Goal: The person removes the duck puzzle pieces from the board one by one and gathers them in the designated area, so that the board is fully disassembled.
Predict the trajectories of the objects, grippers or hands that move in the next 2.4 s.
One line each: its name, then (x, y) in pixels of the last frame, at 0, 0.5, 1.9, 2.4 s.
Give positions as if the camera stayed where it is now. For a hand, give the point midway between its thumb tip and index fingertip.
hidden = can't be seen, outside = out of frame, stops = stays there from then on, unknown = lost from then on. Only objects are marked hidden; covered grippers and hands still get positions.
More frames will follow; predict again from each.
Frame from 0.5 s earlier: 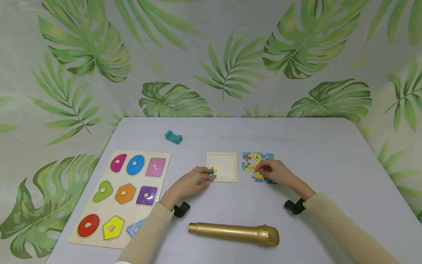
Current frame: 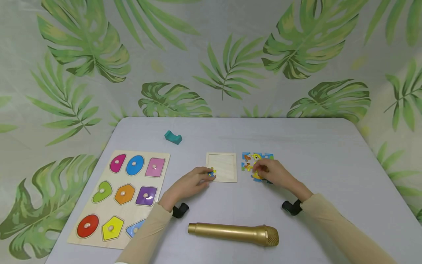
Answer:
right hand: (258, 171) (234, 168) (218, 167) unknown

